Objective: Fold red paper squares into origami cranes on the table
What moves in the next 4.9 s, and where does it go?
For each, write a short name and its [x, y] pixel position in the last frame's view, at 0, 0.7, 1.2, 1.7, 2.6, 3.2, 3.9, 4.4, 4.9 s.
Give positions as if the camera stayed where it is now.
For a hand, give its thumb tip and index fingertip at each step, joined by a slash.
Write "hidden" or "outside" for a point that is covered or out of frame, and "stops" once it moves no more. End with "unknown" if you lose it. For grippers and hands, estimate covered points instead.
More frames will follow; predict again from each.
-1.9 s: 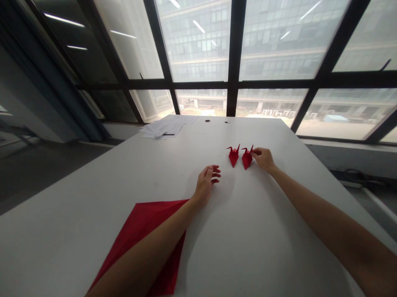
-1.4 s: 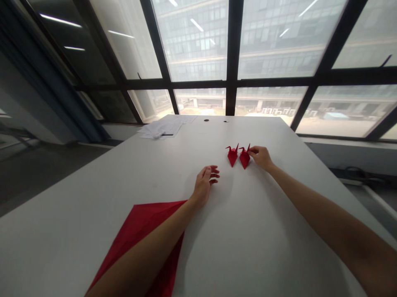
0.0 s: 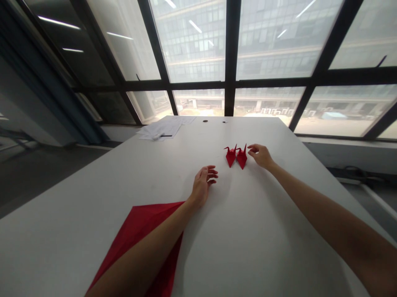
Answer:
red paper square: [146, 240] [180, 238] [235, 228] [238, 213] [246, 220] [243, 198] [243, 197] [244, 197] [241, 209]
left hand: [207, 167]/[214, 168] [207, 150]/[214, 149] [220, 235]/[224, 204] [225, 219]/[229, 197] [231, 218]/[236, 215] [228, 200]/[234, 182] [225, 191]/[227, 195] [223, 190]/[228, 191] [229, 203]/[236, 188]
right hand: [249, 152]/[247, 149] [204, 255]/[192, 234] [259, 239]/[247, 214] [261, 220]/[254, 207] [264, 222]/[255, 209] [254, 202]/[249, 187] [266, 193]/[262, 195] [272, 189]/[265, 190] [255, 208]/[245, 195]

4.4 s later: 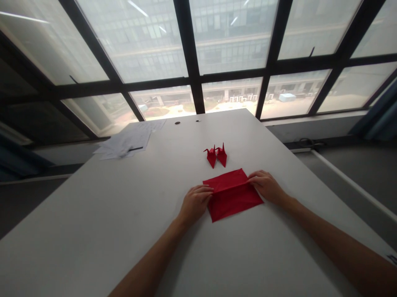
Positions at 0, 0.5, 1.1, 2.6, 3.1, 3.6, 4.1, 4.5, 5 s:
red paper square: [231, 194] [231, 206] [230, 201] [230, 200] [230, 205] [230, 210] [229, 209] [230, 209] [230, 222]
left hand: [211, 194]/[216, 194] [219, 207]/[223, 190] [215, 203]/[221, 194] [216, 201]/[218, 200] [220, 208]/[226, 205] [221, 213]/[221, 212] [221, 207]/[221, 211] [226, 210]/[224, 213] [221, 212]/[231, 202]
right hand: [252, 181]/[247, 183] [242, 202]/[232, 193] [245, 202]/[236, 192] [246, 188]/[241, 189] [243, 197]/[237, 197] [241, 199]/[236, 199] [242, 195]/[235, 188] [236, 202]/[231, 202] [234, 212]/[230, 213]

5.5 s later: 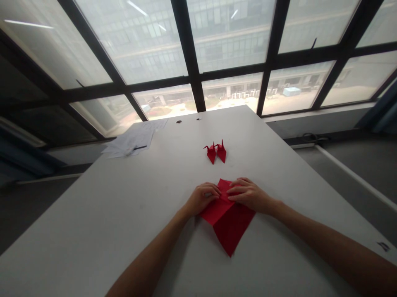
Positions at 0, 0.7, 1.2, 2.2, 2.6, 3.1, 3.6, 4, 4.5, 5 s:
red paper square: [227, 212] [222, 194] [224, 192] [226, 191] [227, 199] [229, 206] [222, 183] [229, 188] [230, 184] [231, 185]
left hand: [220, 196]/[220, 199] [207, 185]/[209, 187] [207, 187]/[208, 189] [211, 188]/[210, 190] [217, 199]/[220, 199] [218, 204]/[225, 209] [213, 187]/[215, 188] [214, 188]/[216, 191] [213, 188]/[215, 189] [216, 191]/[219, 191]
right hand: [233, 201]/[229, 202] [233, 202]/[231, 180] [240, 188]/[234, 188] [243, 183]/[237, 184] [241, 191]/[235, 192] [239, 190]/[232, 188] [232, 184]/[226, 184] [232, 185]/[230, 184] [236, 183]/[230, 183] [248, 173]/[262, 156]

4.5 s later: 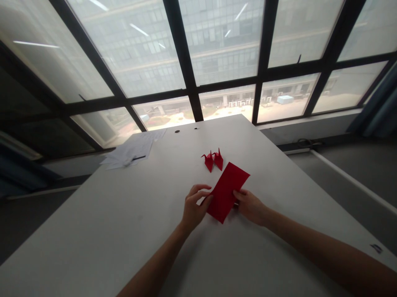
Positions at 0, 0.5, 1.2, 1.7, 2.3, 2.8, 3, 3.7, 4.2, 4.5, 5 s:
red paper square: [227, 191] [227, 192] [226, 207] [226, 213] [226, 212] [225, 211] [222, 205] [227, 203] [225, 214] [225, 215] [225, 208]
left hand: [211, 196]/[213, 197] [214, 199]/[217, 199] [217, 202]/[216, 204] [222, 199]/[221, 195] [213, 191]/[217, 194] [226, 207]/[223, 202] [221, 199]/[219, 200] [219, 197]/[215, 188] [220, 197]/[221, 204] [217, 195]/[217, 209] [217, 195]/[218, 202]
right hand: [233, 190]/[227, 190] [243, 180]/[257, 163] [232, 191]/[230, 183] [232, 193]/[227, 202] [230, 200]/[230, 198] [228, 194]/[230, 195] [228, 197]/[229, 200] [230, 194]/[232, 190] [229, 206]/[226, 198] [229, 207]/[226, 199] [228, 206]/[226, 186]

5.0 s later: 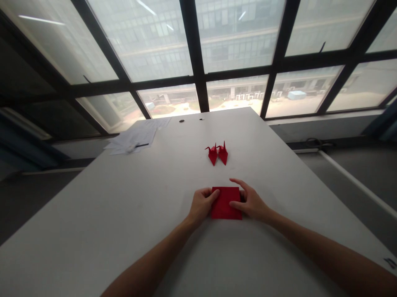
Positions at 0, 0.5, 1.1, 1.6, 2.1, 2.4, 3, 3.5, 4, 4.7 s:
red paper square: [226, 203] [228, 197] [227, 204] [230, 200] [226, 200] [226, 197] stops
left hand: [220, 189]/[220, 196] [223, 191]/[219, 182] [221, 192]/[222, 191] [222, 204]/[229, 190] [229, 212]/[227, 190] [227, 210]/[227, 190] [226, 209]/[230, 192] [221, 206]/[229, 195] [225, 216]/[228, 193] [223, 213]/[230, 196]
right hand: [231, 202]/[229, 181] [233, 195]/[233, 177] [232, 196]/[231, 181] [234, 193]/[233, 178] [232, 201]/[222, 187] [229, 204]/[226, 184] unknown

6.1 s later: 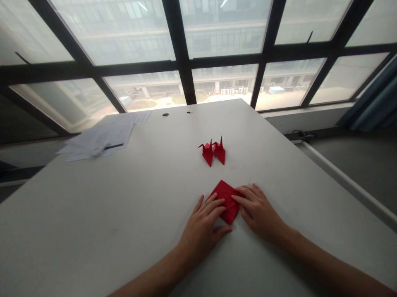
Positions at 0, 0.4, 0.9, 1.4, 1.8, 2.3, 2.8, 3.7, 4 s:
left hand: [229, 229]/[228, 210] [226, 223]/[227, 215] [223, 218]/[226, 216] [221, 215]/[226, 215] [218, 209]/[221, 215] [216, 208]/[218, 215] [215, 207]/[217, 212] [215, 208]/[219, 208] [216, 208]/[217, 212]
right hand: [242, 207]/[230, 199] [245, 207]/[231, 201] [237, 209]/[233, 209] [238, 206]/[238, 210] [241, 200]/[241, 204] stops

